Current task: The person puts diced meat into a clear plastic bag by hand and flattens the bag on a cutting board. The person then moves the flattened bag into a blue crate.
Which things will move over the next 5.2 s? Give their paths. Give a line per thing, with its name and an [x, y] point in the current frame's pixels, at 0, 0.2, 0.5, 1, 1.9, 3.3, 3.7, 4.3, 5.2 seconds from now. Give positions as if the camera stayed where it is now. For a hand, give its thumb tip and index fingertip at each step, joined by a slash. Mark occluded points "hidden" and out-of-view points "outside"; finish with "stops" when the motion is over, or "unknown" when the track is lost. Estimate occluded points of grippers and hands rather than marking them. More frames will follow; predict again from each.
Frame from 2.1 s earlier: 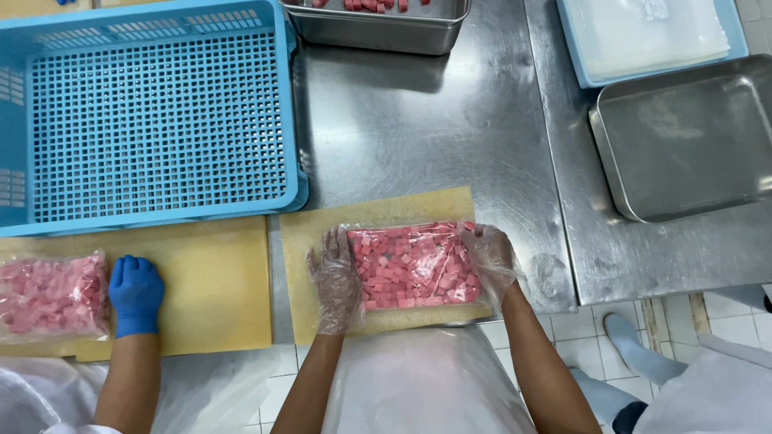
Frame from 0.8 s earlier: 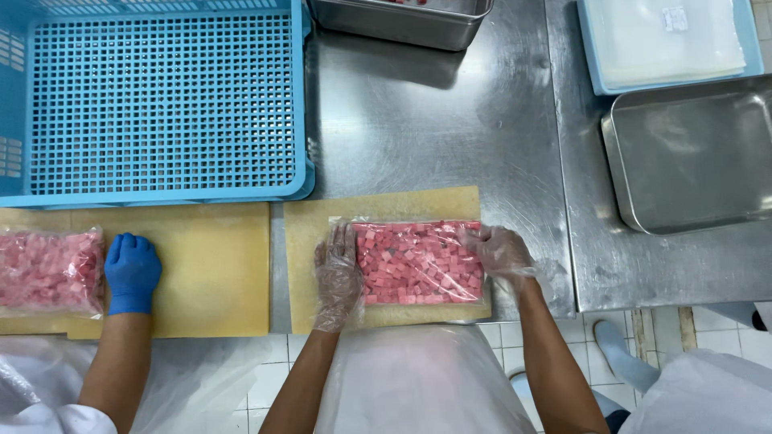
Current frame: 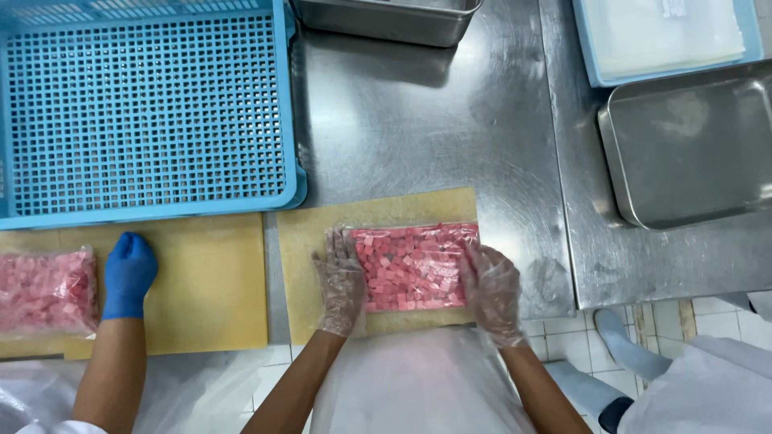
right hand: [463, 266]/[472, 248] [450, 277]/[462, 244] [448, 284]/[465, 253] [389, 272]/[414, 229] [360, 289]/[370, 246] [362, 269]/[361, 236] [391, 260]/[390, 228] [457, 282]/[457, 259] [409, 245]/[390, 230]

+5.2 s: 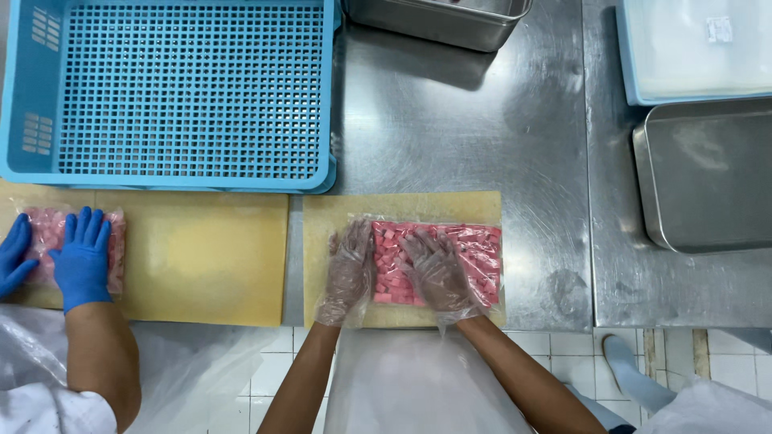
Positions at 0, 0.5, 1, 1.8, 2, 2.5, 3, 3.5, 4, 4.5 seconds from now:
left hand: [366, 260]/[368, 222] [367, 259]/[368, 224] [368, 255]/[368, 222] [369, 252]/[367, 222] [367, 253]/[367, 222] [367, 264]/[368, 222] [366, 265]/[370, 223] [364, 266]/[368, 224] [364, 280]/[369, 242] [360, 238]/[356, 216]
right hand: [430, 244]/[412, 227] [433, 239]/[419, 228] [414, 264]/[404, 245] [413, 267]/[400, 252] [408, 259]/[401, 239] [396, 252]/[389, 230] [435, 242]/[439, 216] [455, 289]/[484, 247] [484, 285]/[505, 269] [500, 254]/[508, 249]

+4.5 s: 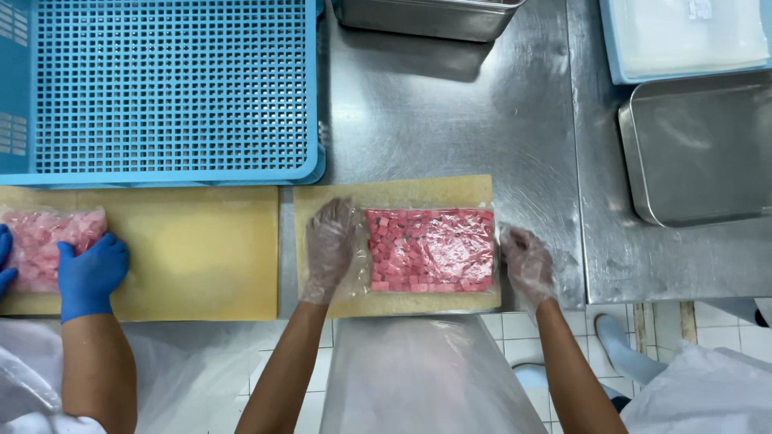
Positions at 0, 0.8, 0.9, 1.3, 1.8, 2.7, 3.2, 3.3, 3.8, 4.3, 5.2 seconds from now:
clear plastic bag of diced pink meat: [427, 250] [426, 240] [424, 219] [417, 221] [414, 238] stops
left hand: [353, 227]/[348, 204] [348, 203]/[352, 207] [348, 192]/[348, 196] [341, 260]/[345, 260] [344, 260]/[346, 233] [357, 263]/[351, 240] [363, 280]/[357, 256] [364, 278]/[358, 257] [362, 276]/[361, 259] [364, 278]/[355, 245] [351, 252]/[358, 213]
right hand: [494, 235]/[501, 230] [499, 200]/[502, 196] [506, 181]/[508, 178] [505, 254]/[499, 249] [508, 266]/[500, 252] [415, 236]/[391, 226] [382, 281]/[378, 261] [370, 283]/[367, 264] [378, 280]/[372, 262] [381, 287]/[370, 263] [411, 250]/[418, 220]

